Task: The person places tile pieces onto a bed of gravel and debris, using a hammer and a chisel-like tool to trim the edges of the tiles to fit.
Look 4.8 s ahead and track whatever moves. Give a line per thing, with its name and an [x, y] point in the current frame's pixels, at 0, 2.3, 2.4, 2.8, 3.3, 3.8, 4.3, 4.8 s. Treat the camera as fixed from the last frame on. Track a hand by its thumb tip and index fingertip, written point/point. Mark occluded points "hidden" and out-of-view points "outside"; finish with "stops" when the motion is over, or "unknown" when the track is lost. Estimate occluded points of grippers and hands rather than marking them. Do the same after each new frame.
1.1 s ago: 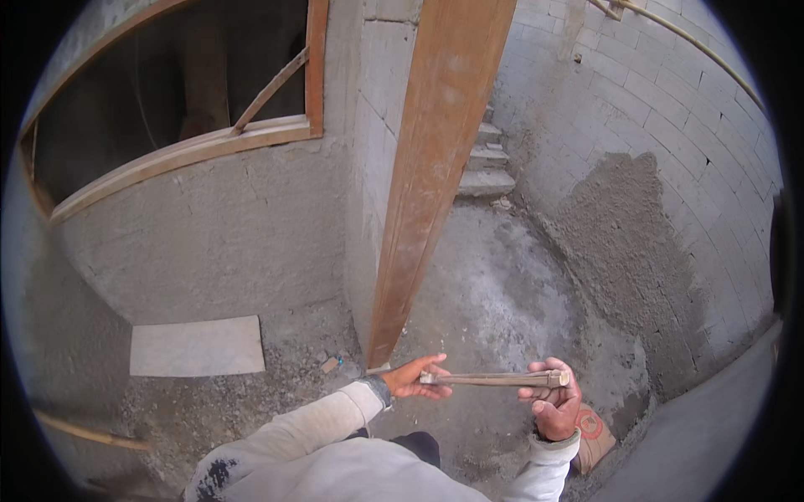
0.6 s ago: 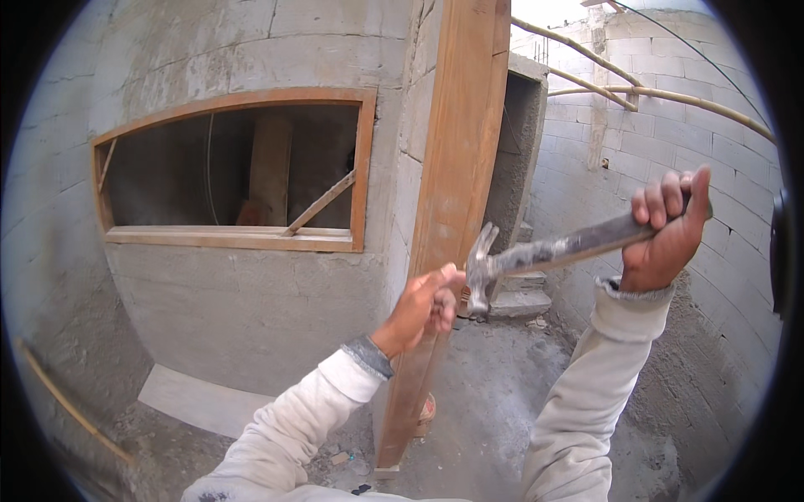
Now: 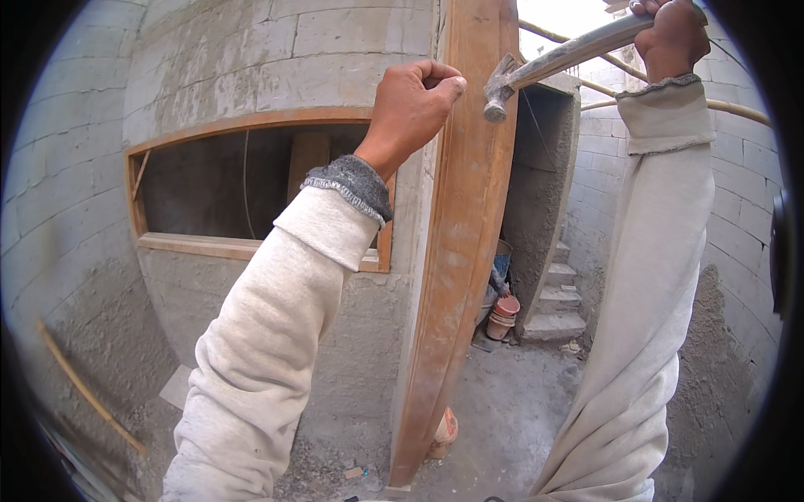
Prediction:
claw hammer: [580, 50] hidden hidden hidden [621, 322] [514, 499] [522, 499] [527, 499]
left hand: [463, 81]/[457, 82] [507, 55]/[501, 57] [505, 54]/[495, 57] [512, 55]/[501, 60] [527, 260]/[530, 256] [498, 150]/[502, 135] [527, 106]/[520, 90] [521, 79]/[516, 81]

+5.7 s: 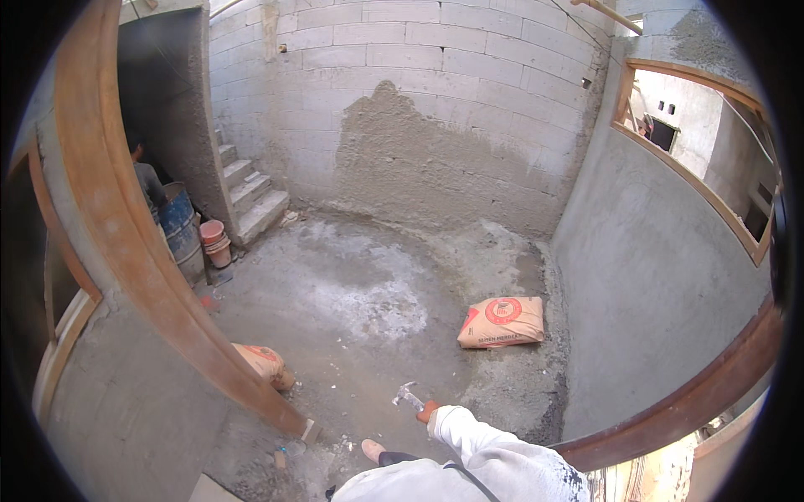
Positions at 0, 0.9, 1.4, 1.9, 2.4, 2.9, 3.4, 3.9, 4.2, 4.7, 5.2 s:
claw hammer: [413, 400] hidden hidden hidden [441, 478] [376, 464] hidden hidden hidden hidden [445, 487]
left hand: outside outside outside outside [323, 476]/[325, 481] [383, 460]/[381, 465] [305, 471]/[302, 479] [316, 483]/[310, 486] [332, 477]/[327, 479] [378, 490]/[373, 486] [441, 497]/[431, 487]

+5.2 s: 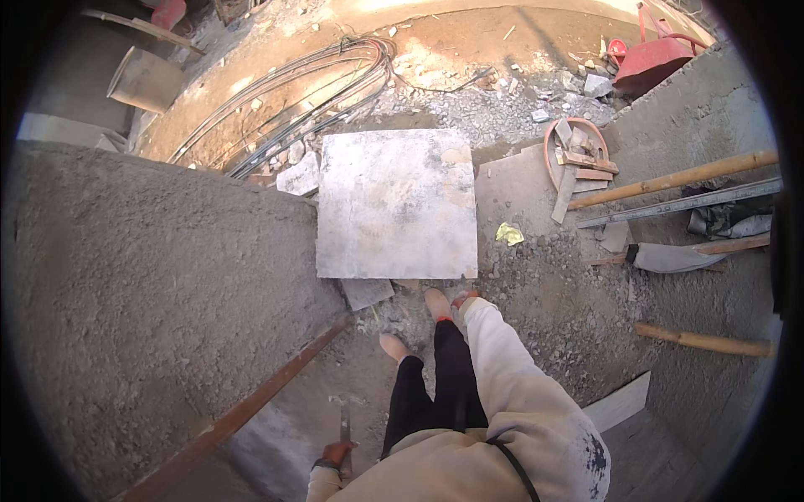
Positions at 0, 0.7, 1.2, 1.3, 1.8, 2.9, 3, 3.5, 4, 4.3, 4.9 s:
claw hammer: [344, 438] [342, 422] [324, 393] [322, 391] [346, 368] [517, 376] [532, 366] [540, 380] [521, 412] [489, 390] [495, 340]
square stained white tile: [397, 205] [401, 206] [429, 213] [462, 268] [494, 439] [459, 471] [459, 474] [469, 461] [469, 461] [467, 453] [469, 453]
left hand: [353, 443]/[352, 446] [347, 434]/[350, 437] [327, 410]/[331, 410] [323, 402]/[326, 402] [347, 373]/[339, 371] [511, 380]/[507, 374] [529, 367]/[524, 364] [539, 380]/[539, 377] [511, 417]/[508, 409] [483, 398]/[479, 390] [486, 350]/[486, 350]
right hand: [451, 300]/[458, 297] [427, 257]/[430, 253] [463, 286]/[460, 276] [476, 354]/[474, 341] [478, 482]/[478, 478] outside/[482, 500] outside/[504, 492] [490, 426]/[487, 420] [412, 449]/[411, 445] [445, 431]/[441, 418] [439, 444]/[443, 432]

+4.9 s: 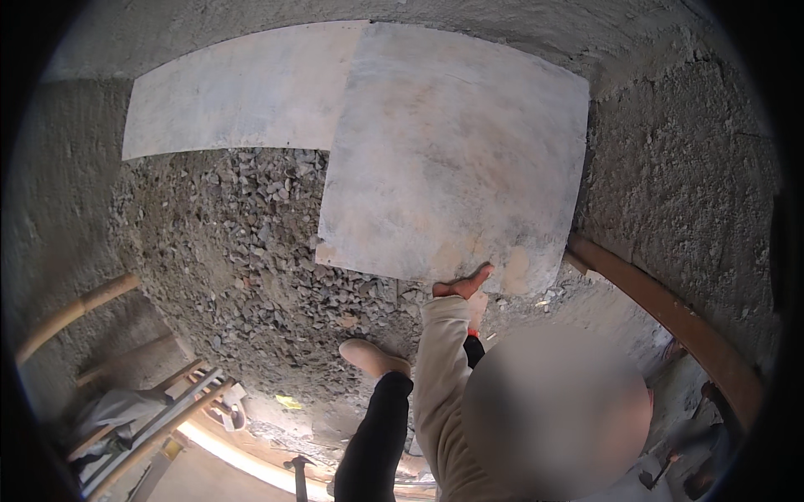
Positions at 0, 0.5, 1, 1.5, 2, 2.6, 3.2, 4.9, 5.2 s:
claw hammer: [301, 488] [295, 478] [296, 491] [330, 495] [333, 494] outside hidden hidden hidden
square stained white tile: [455, 157] [460, 138] [458, 135] [453, 145] [460, 133] stops
left hand: outside outside outside outside outside [278, 490]/[278, 484] outside outside outside
right hand: [497, 265]/[481, 250] [493, 236]/[474, 237] [479, 236]/[479, 253] [379, 184]/[376, 142] [444, 342]/[457, 341] outside [627, 453]/[631, 445] unknown

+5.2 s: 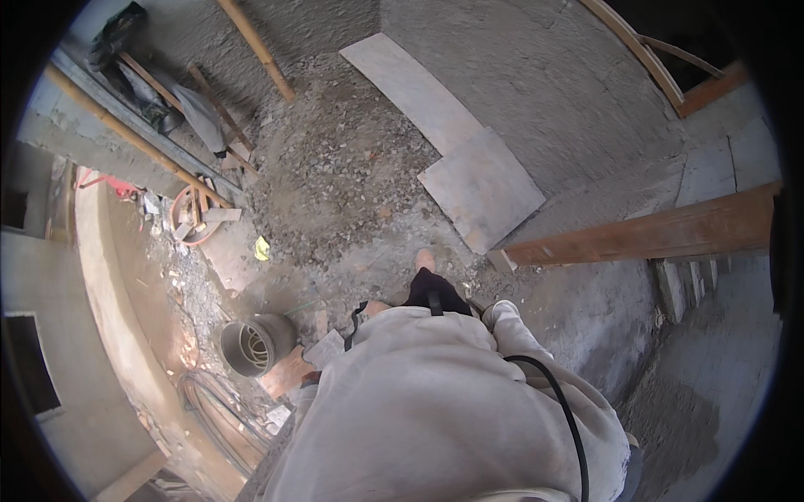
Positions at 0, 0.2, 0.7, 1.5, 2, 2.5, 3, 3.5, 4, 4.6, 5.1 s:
claw hammer: hidden hidden [484, 281] [480, 306] [450, 324] [444, 309] [444, 296] [445, 297] [453, 284] stops
square stained white tile: [481, 188] [481, 188] [481, 188] [481, 188] [481, 188] [481, 188] [481, 188] [479, 195] [455, 209] stops
left hand: [324, 376]/[321, 378] [327, 368]/[324, 370] [321, 333]/[317, 335] [333, 242]/[328, 241] [401, 185]/[394, 183] [414, 209]/[412, 207] [439, 210]/[426, 211] [445, 200]/[444, 204] [423, 223]/[420, 225] [425, 227]/[417, 232] [430, 172]/[418, 158]

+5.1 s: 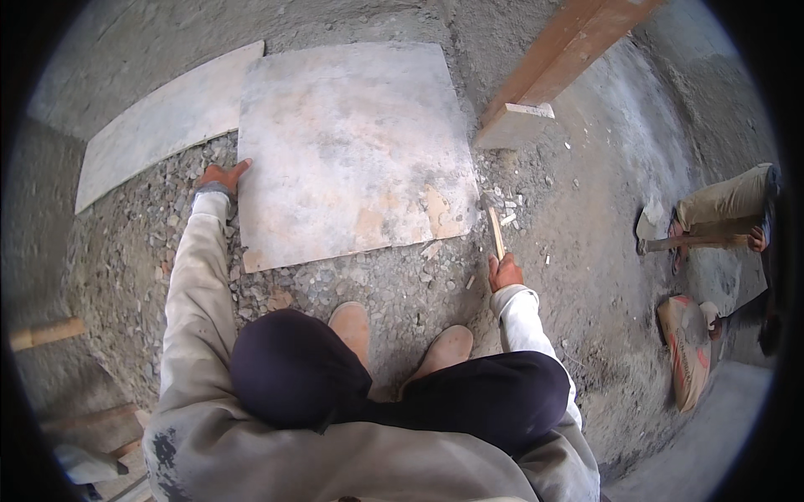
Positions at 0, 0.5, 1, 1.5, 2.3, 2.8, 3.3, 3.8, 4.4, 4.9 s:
claw hammer: [496, 236] [501, 236] [498, 242] [595, 259] [500, 238] [500, 238] [501, 245] [505, 242] [515, 254] [510, 259]
square stained white tile: [354, 151] [345, 155] [343, 147] [350, 146] [347, 143] [347, 140] [344, 151] [343, 157] [341, 169] [337, 165]
left hand: [250, 165]/[219, 176] [250, 166]/[244, 162] [255, 155]/[244, 148] [255, 153]/[244, 147] [258, 160]/[243, 153] [254, 158]/[242, 152] [256, 176]/[244, 169] [254, 184]/[243, 177] [245, 186]/[238, 181] [235, 174]/[220, 174]
right hand: [492, 256]/[502, 261] [495, 252]/[505, 259] [488, 254]/[494, 263] [577, 254]/[566, 250] [486, 252]/[491, 260] [490, 250]/[500, 255] [491, 257]/[500, 259] [498, 254]/[508, 258] [500, 277]/[501, 284] [468, 220]/[473, 227]

